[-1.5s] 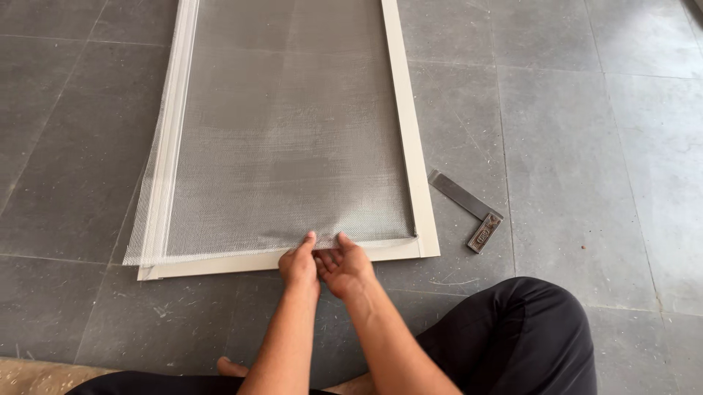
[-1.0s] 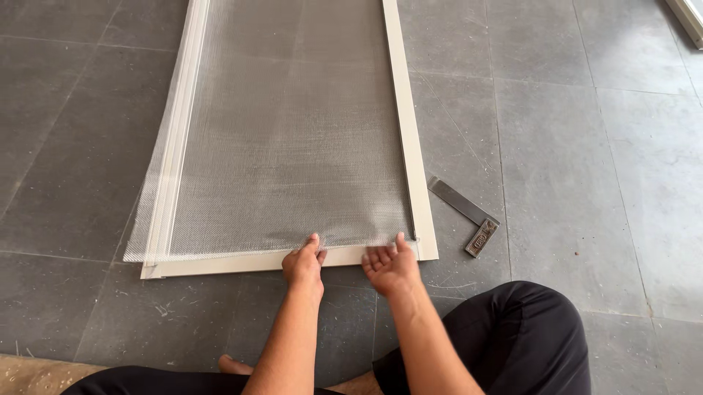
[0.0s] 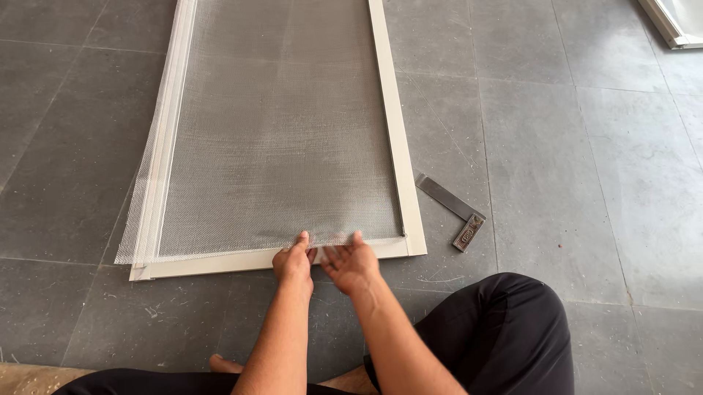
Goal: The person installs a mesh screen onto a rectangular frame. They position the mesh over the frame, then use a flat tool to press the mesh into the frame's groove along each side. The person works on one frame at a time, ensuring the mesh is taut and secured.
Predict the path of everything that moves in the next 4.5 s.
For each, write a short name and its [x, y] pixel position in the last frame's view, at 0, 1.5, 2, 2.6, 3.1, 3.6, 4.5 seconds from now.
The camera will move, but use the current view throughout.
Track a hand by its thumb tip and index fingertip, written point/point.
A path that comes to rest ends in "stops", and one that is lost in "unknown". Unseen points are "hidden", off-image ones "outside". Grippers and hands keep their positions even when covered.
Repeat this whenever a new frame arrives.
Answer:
gray wire mesh sheet: [275, 118] [292, 112] [292, 112] [292, 112] [282, 76] [275, 79] [280, 98]

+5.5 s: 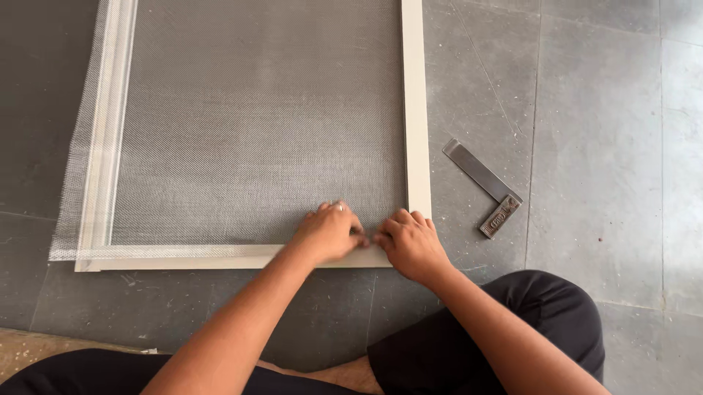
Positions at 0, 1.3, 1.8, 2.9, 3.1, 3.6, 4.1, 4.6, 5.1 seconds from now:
gray wire mesh sheet: [258, 82] [175, 77] [119, 87] [73, 99] [48, 91] [70, 106] [25, 104] outside outside
left hand: [367, 247]/[357, 236] [308, 232]/[302, 226] [273, 255]/[275, 238] [241, 239]/[239, 234] [217, 260]/[220, 236] [206, 245]/[205, 238] [152, 259]/[152, 246] [137, 268]/[140, 243] [117, 252]/[119, 253]
right hand: [377, 238]/[382, 235] [319, 233]/[326, 228] [294, 251]/[300, 240] [249, 238]/[262, 236] [239, 250]/[249, 238] [220, 242]/[232, 241] [177, 259]/[188, 249] [166, 261]/[179, 248] [131, 255]/[151, 252]

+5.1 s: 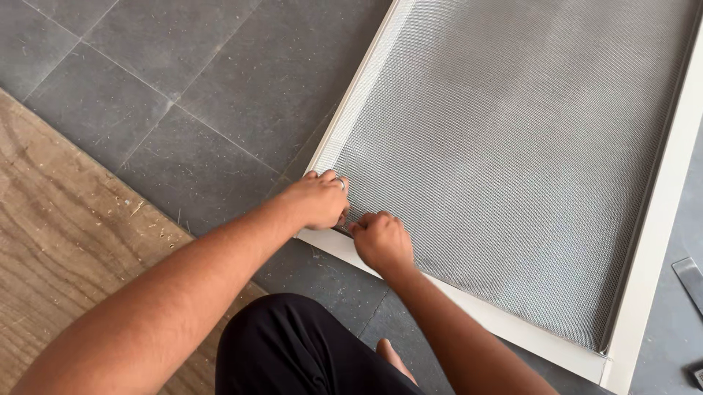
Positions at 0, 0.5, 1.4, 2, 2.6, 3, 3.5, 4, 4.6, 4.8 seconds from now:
metal try square: [693, 287] [693, 287] [693, 287] [693, 287] [693, 287] [693, 287] outside outside [591, 274] [585, 272]
gray wire mesh sheet: [514, 126] [521, 128] [520, 115] [535, 130] [526, 126] [541, 126] [521, 147] [515, 143] [498, 144] [491, 144]
white rectangular screen frame: [518, 134] [518, 134] [518, 134] [518, 134] [518, 135] [553, 140] [537, 151] stops
left hand: [338, 220]/[335, 221] [306, 230]/[318, 214] [315, 224]/[315, 218] [324, 212]/[323, 209] [523, 322]/[519, 294] [580, 347]/[568, 336] [584, 365]/[569, 357] [560, 373]/[555, 328] [536, 299]/[521, 297] [539, 298]/[521, 295]
right hand: [350, 229]/[360, 231] [325, 235]/[336, 227] [335, 232]/[340, 228] [342, 227]/[349, 223] [592, 291]/[639, 284] [605, 313]/[636, 311] [700, 327]/outside outside [600, 271]/[608, 260] [595, 270]/[600, 261]

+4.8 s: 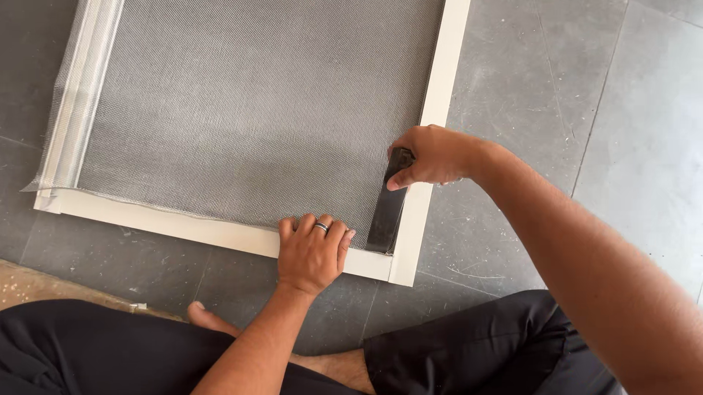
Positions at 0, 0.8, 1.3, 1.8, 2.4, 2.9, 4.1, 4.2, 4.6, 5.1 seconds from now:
metal try square: [394, 191] [373, 219] [376, 189] [376, 226] [340, 187] [345, 224] [320, 202] [309, 215] [403, 207] [375, 162]
gray wire mesh sheet: [253, 71] [258, 47] [267, 59] [259, 55] [271, 53] [268, 51] [275, 58] [277, 61] [267, 52] [292, 42]
left hand: [351, 231]/[339, 232] [341, 227]/[344, 212] [323, 224]/[324, 207] [321, 226]/[325, 204] [294, 211]/[293, 195] [295, 215]/[295, 196] [237, 203]/[202, 184] [236, 203]/[203, 185] [257, 200]/[232, 183] [360, 247]/[343, 189]
right hand: [393, 189]/[406, 175] [376, 225]/[385, 199] [377, 194]/[386, 186] [376, 230]/[369, 198] [340, 193]/[349, 187] [350, 240]/[355, 208] [310, 215]/[320, 198] [311, 222]/[317, 203] [407, 218]/[405, 193] [395, 192]/[392, 185]

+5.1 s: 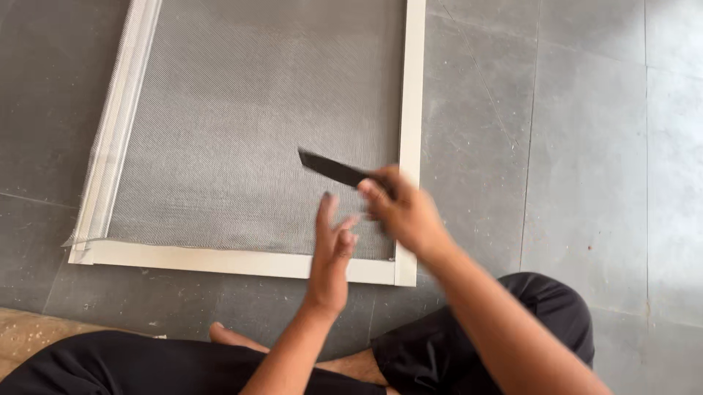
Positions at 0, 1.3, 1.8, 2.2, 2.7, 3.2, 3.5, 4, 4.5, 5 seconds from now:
metal try square: [347, 176] [346, 235] [343, 232] [346, 235] [347, 237] [346, 233] stops
left hand: [341, 233]/[323, 196] [342, 228]/[336, 242] stops
right hand: [364, 187]/[362, 187] [407, 197]/[421, 192] [411, 223]/[418, 213] [400, 246]/[409, 238] [399, 242]/[415, 227] [417, 256]/[401, 244] [416, 270]/[396, 245] [405, 275]/[400, 242] stops

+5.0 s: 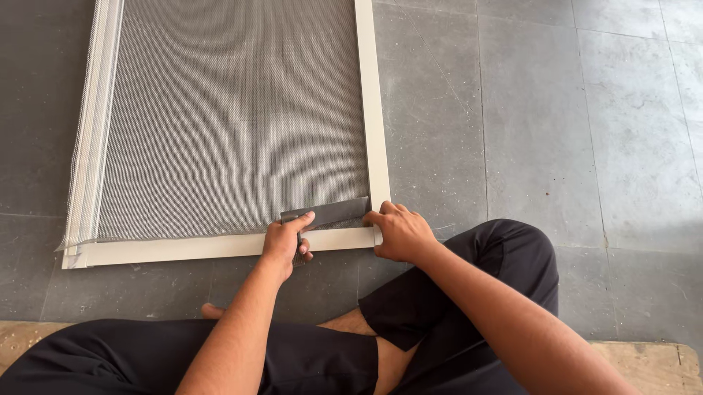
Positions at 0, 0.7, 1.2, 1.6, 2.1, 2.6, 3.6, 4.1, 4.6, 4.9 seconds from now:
right hand: [379, 250]/[368, 223] [375, 252]/[365, 221] [373, 247]/[367, 226] [372, 249]/[367, 223] [372, 250]/[366, 229] [374, 254]/[371, 222] [382, 205]/[396, 191] [377, 206]/[392, 193] stops

